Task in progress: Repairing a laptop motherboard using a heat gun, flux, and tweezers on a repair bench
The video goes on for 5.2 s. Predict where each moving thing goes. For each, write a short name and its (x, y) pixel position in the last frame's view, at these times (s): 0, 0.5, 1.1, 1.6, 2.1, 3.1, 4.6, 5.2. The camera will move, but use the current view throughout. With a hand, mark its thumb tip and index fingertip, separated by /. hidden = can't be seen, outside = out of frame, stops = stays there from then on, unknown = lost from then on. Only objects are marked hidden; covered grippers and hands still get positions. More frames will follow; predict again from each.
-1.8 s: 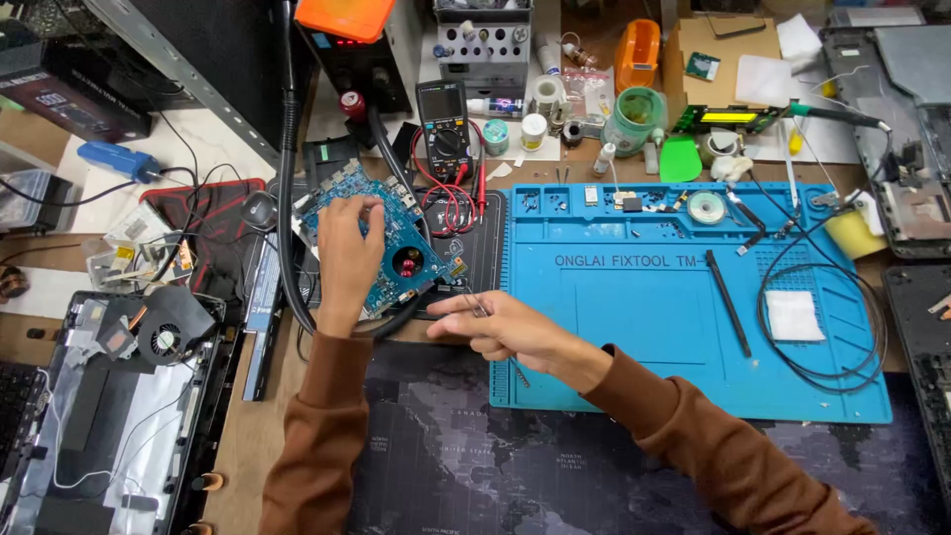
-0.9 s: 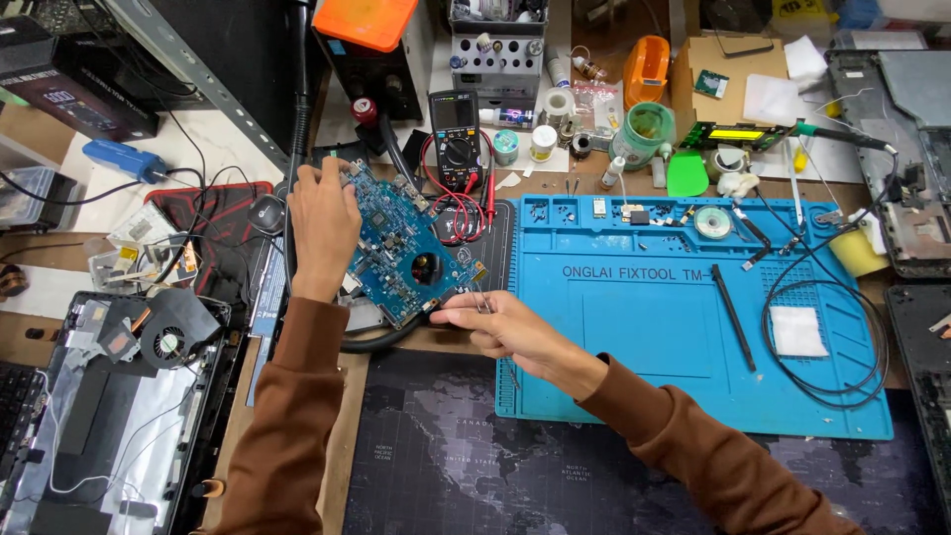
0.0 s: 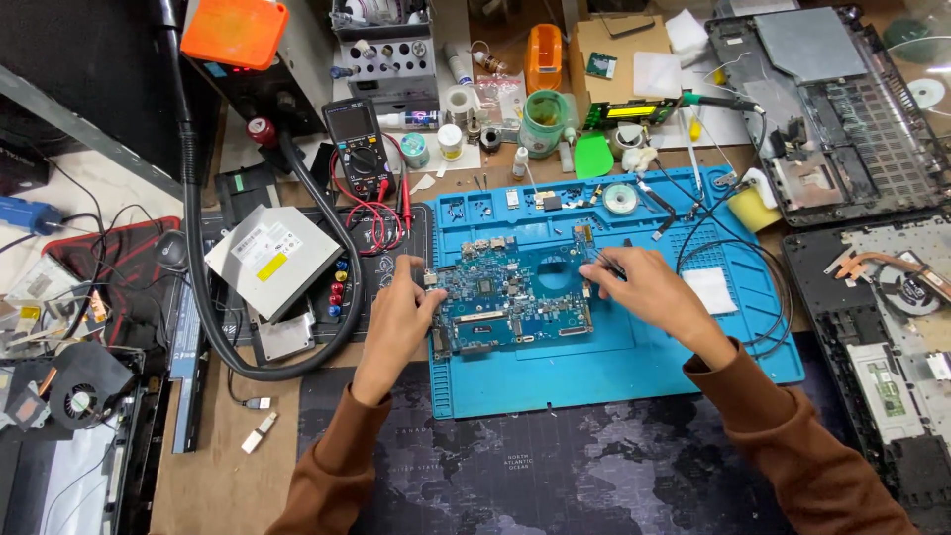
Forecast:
metal tweezers: (608, 265) (606, 281) (613, 286) (596, 263) (549, 240) (396, 49) hidden hidden
small flux bottle with needle tip: (520, 160) (520, 160) (520, 160) (520, 160) (520, 160) hidden (528, 160) (604, 278)
left hand: (441, 293)/(426, 267) (444, 307)/(429, 284) (446, 313)/(430, 289) (434, 257)/(426, 247) (424, 199)/(432, 200) (420, 206)/(425, 202) (429, 204)/(440, 210) (439, 308)/(443, 287)
right hand: (588, 267)/(597, 293) (591, 285)/(601, 305) (591, 292)/(609, 309) (604, 269)/(593, 266) (537, 229)/(525, 218) (390, 54)/(389, 48) (524, 167)/(537, 159) (600, 279)/(600, 288)

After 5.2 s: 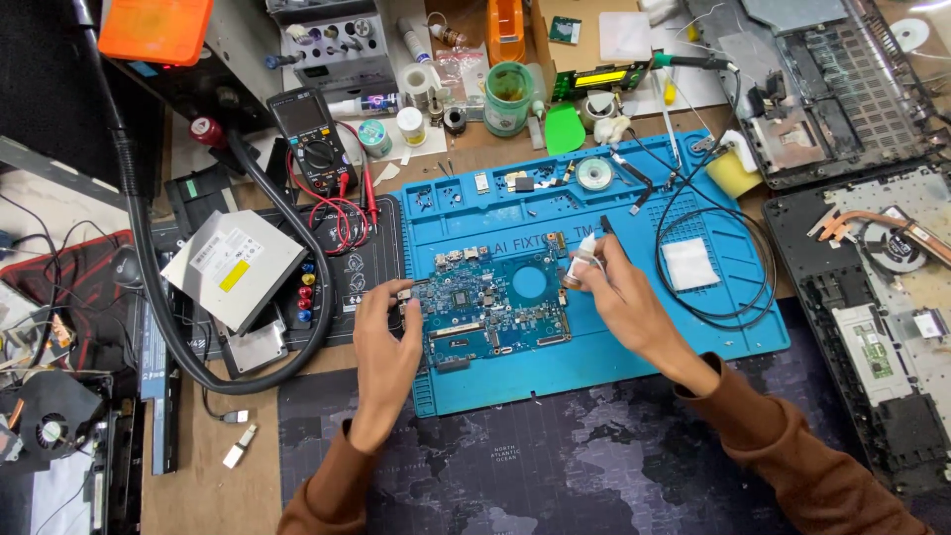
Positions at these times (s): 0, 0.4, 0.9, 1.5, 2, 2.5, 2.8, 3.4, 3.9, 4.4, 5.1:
blue laptop motherboard: (487, 305) (463, 292) (456, 280) (448, 283) stops
small flux bottle with needle tip: (581, 260) (569, 252) (553, 272) (549, 278) (547, 282) (547, 281) (547, 281) (549, 281) (548, 284) (548, 287) (544, 213)
left hand: (411, 306)/(413, 283) (389, 296)/(393, 270) (455, 300)/(458, 278) (499, 309)/(488, 280) stops
right hand: (574, 263)/(576, 272) (565, 251)/(561, 258) (549, 282)/(557, 269) (543, 281)/(547, 273) (536, 288)/(544, 282) (536, 284)/(545, 284) (536, 284)/(545, 285) (537, 284)/(545, 281) (536, 288)/(546, 285) (538, 291)/(543, 286) (542, 225)/(533, 198)

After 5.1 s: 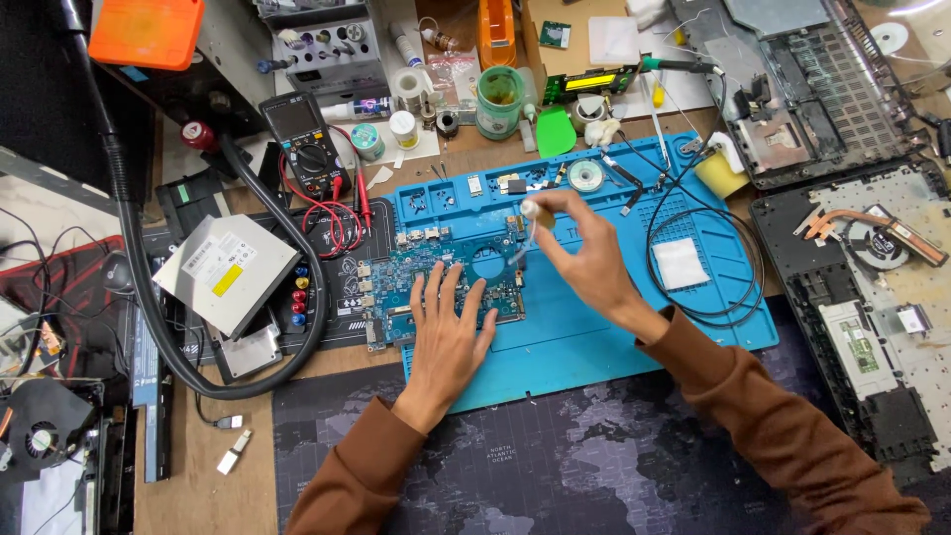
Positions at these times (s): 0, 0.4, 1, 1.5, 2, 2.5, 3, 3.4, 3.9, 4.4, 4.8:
small flux bottle with needle tip: (536, 214) (493, 142) (490, 152) stops
black heat gun with hose: (91, 89) (91, 89) (91, 89) (91, 89) (81, 74) (31, 67) (165, 127) (288, 191) (308, 200) (291, 222) (293, 201)
left hand: (492, 309)/(481, 283) (445, 279)/(449, 264) (234, 193)/(247, 186) (138, 123)/(80, 107) (124, 110)/(100, 117) (78, 114)/(48, 118) (179, 204)/(118, 175) (253, 211)/(262, 167) (326, 198)/(327, 163) (282, 200)/(305, 203) (275, 180)/(291, 185)
right hand: (535, 226)/(526, 200) (489, 153)/(490, 133) (506, 156)/(466, 104) (308, 198)/(281, 182) (320, 225)/(298, 217) (304, 259)/(294, 247) (259, 231)/(197, 184) (299, 199)/(288, 165) (328, 229)/(319, 182) (370, 76)/(368, 72) (345, 64)/(322, 17)

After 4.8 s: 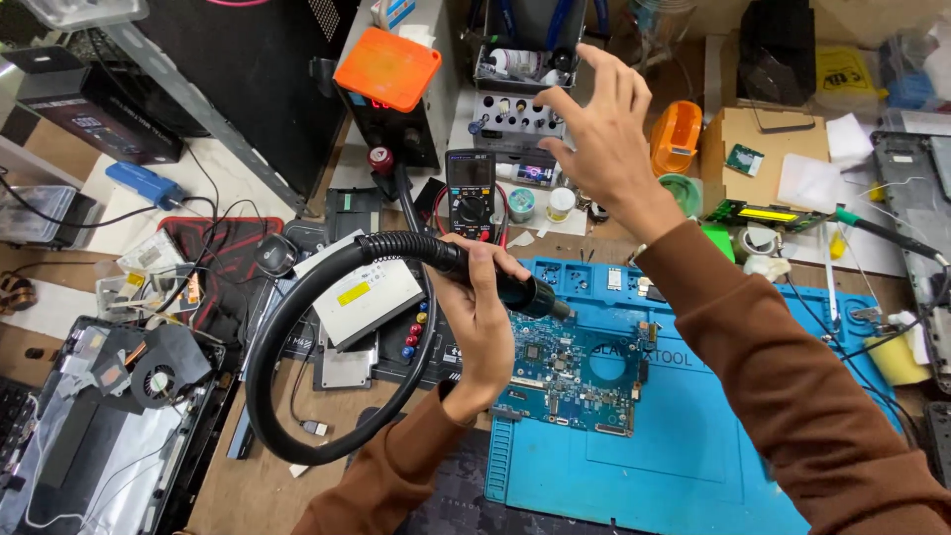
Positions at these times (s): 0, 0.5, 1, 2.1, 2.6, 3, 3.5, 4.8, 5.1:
metal tweezers: hidden hidden (665, 226) (721, 401) (736, 399) stops
black heat gun with hose: (498, 282) (493, 294) (550, 358) (675, 384) (751, 400) (767, 407) (763, 405) (749, 396) (743, 394)
left hand: (479, 250)/(486, 256) (480, 271)/(486, 269) (537, 302)/(522, 295) (690, 375)/(681, 376) (746, 418)/(722, 408) (758, 414)/(742, 403) (748, 423)/(738, 405) (746, 410)/(739, 401) (736, 405)/(731, 399)
right hand: (543, 141)/(543, 100) (547, 121)/(550, 112) (672, 238)/(690, 186) (701, 403)/(699, 392) (703, 402)/(702, 397) (705, 405)/(700, 405) (707, 406)/(701, 408) (701, 402)/(700, 399) (700, 404)/(698, 398)

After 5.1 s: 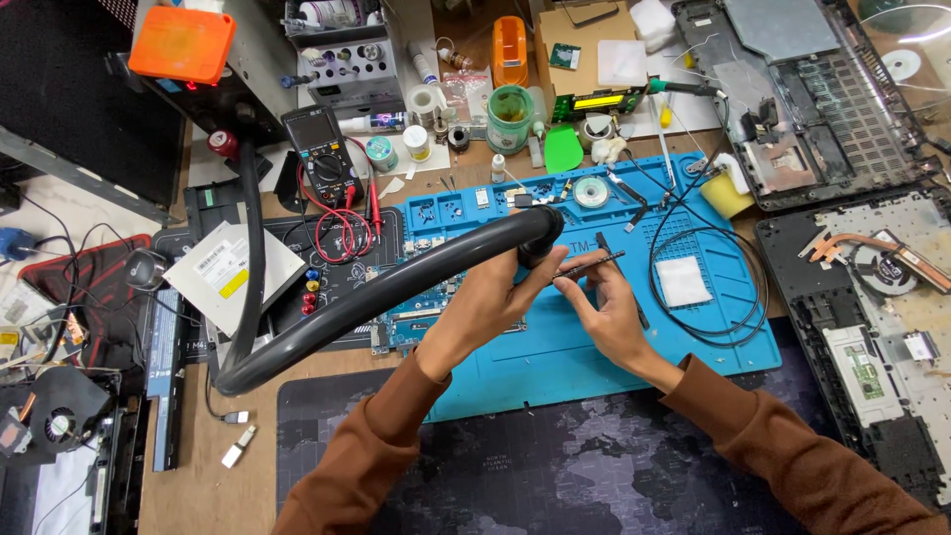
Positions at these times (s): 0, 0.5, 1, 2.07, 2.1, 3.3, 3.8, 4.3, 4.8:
black heat gun with hose: (536, 238) (547, 247) (513, 229) (525, 244) (525, 244) (547, 243) (532, 241) (544, 242) (531, 241)
left hand: (555, 256)/(552, 253) (566, 266)/(568, 246) (535, 246)/(540, 231) (544, 259)/(542, 255) (546, 262)/(543, 257) (561, 264)/(560, 254) (549, 259)/(552, 247) (563, 259)/(560, 253) (547, 256)/(542, 256)

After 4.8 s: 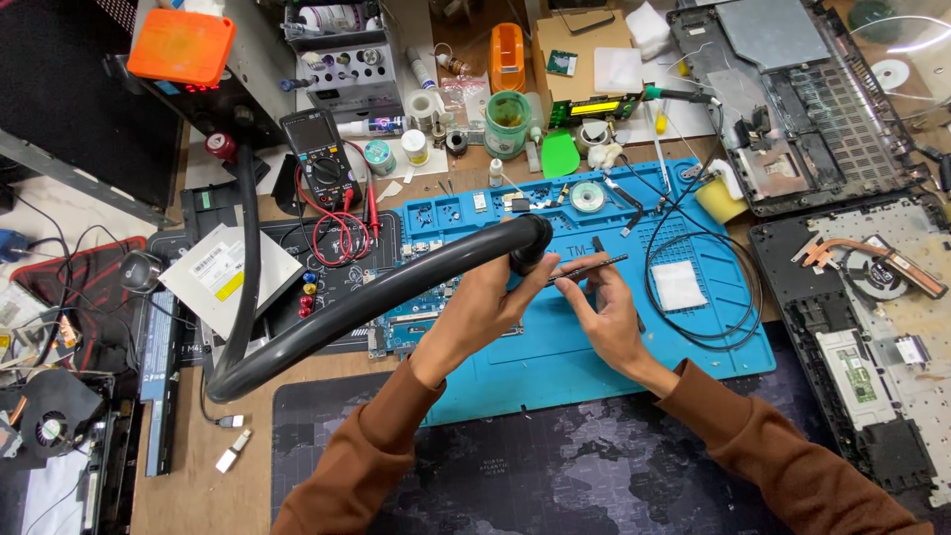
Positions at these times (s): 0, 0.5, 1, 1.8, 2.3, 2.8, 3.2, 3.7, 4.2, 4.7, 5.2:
metal tweezers: (587, 267) (593, 267) (589, 267) (589, 269) (585, 269) (581, 272) (582, 274) (589, 270) (585, 292) (580, 314) (583, 313)
black heat gun with hose: (529, 244) (546, 256) (536, 252) (525, 250) (520, 247) (509, 247) (511, 250) (527, 247) stops
black pry stick: (618, 282) (618, 282) (618, 282) (618, 282) (618, 282) (618, 282) (618, 282) (618, 282) (618, 282) (601, 269) (600, 271)
left hand: (545, 259)/(540, 259) (569, 271)/(557, 275) (553, 269)/(541, 274) (552, 260)/(540, 270) (547, 260)/(541, 273) (540, 258)/(530, 270) (543, 265)/(530, 277) (555, 260)/(545, 273) (550, 265)/(541, 275) stops
right hand: (560, 277)/(560, 274) (568, 277)/(563, 274) (561, 278)/(560, 275) (566, 279)/(565, 271) (563, 277)/(562, 269) (559, 282)/(559, 273) (556, 286)/(553, 275) (566, 282)/(565, 267) (561, 292)/(556, 283) (555, 301)/(550, 294) (552, 300)/(553, 295)

